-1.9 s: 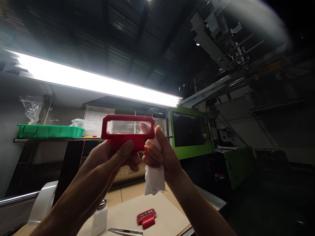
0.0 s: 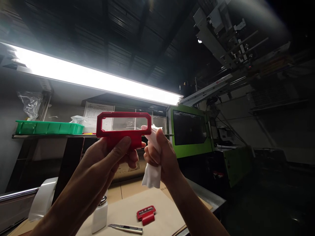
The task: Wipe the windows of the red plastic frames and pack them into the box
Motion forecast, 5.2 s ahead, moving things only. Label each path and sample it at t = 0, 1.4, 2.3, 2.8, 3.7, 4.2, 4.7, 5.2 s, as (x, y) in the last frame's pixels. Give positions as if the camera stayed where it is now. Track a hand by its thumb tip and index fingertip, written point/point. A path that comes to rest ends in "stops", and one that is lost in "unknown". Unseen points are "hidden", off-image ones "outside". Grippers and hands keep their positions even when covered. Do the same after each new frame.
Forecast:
red plastic frame with clear window: (124, 129) (122, 133) (119, 135) (72, 185) outside outside outside outside
white wiping cloth: (152, 167) (147, 166) (157, 159) (95, 222) outside outside outside outside
roll of clear protective film: (43, 199) (43, 199) (43, 199) (43, 199) (32, 204) (39, 201) (47, 199) (47, 199)
left hand: (136, 138)/(137, 145) (131, 141)/(136, 149) (125, 145)/(123, 147) unknown
right hand: (160, 128)/(154, 149) (154, 130)/(139, 135) (159, 154)/(150, 160) (94, 229)/(83, 220) (40, 224)/(44, 227) outside outside outside

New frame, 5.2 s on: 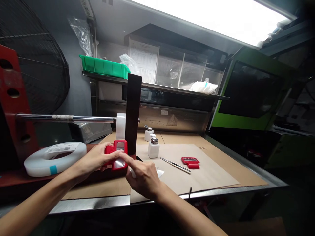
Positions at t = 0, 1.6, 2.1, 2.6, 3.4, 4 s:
red plastic frame with clear window: (117, 156) (115, 158) hidden hidden (125, 160) (103, 155)
white wiping cloth: (148, 174) hidden (163, 141) (174, 159) (153, 156) (141, 152)
silver utility knife: (175, 165) (136, 138) (131, 140) (166, 157) (173, 164) (181, 172)
left hand: (127, 150)/(119, 151) (121, 141)/(118, 151) unknown
right hand: (130, 170)/(120, 155) (144, 137)/(141, 140) (142, 139)/(136, 142) (171, 162)/(170, 160) (135, 162)/(136, 164) (125, 138)/(131, 146)

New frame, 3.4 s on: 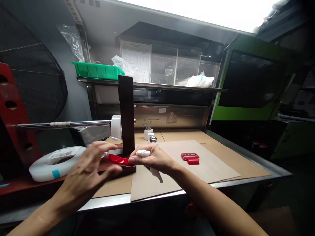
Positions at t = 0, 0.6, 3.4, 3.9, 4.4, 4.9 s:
red plastic frame with clear window: (119, 161) (100, 157) hidden (112, 153) (111, 154) (110, 156)
white wiping cloth: (145, 155) (137, 151) (126, 166) (132, 157) (177, 163) hidden
silver utility knife: (169, 161) (176, 168) (176, 168) (176, 168) (169, 165) (134, 136)
left hand: (118, 161)/(115, 151) (94, 151)/(95, 148) unknown
right hand: (126, 162)/(130, 164) (120, 139)/(127, 147) (120, 171)/(112, 163) (132, 158)/(124, 143) (175, 167)/(178, 165) (144, 138)/(139, 138)

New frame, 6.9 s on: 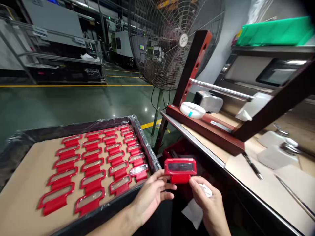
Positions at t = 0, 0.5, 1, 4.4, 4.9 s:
red plastic frame with clear window: (180, 170) (53, 205) hidden hidden hidden
white wiping cloth: (198, 205) (144, 200) (154, 207) hidden hidden
left hand: (171, 176)/(172, 173) (52, 211)/(43, 217) unknown
right hand: (189, 182)/(187, 185) (130, 185)/(128, 189) (141, 194)/(140, 199) unknown

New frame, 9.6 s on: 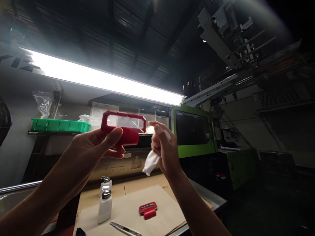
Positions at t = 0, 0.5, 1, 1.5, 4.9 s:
red plastic frame with clear window: (124, 127) (124, 151) (104, 182) (81, 202) hidden
white wiping cloth: (152, 161) (148, 176) (131, 217) outside outside
left hand: (125, 129)/(128, 134) (128, 149)/(126, 149) (101, 184)/(99, 182) (82, 203)/(77, 204) unknown
right hand: (157, 127)/(152, 126) (137, 169)/(133, 148) (129, 174)/(113, 182) (110, 189)/(96, 198) outside

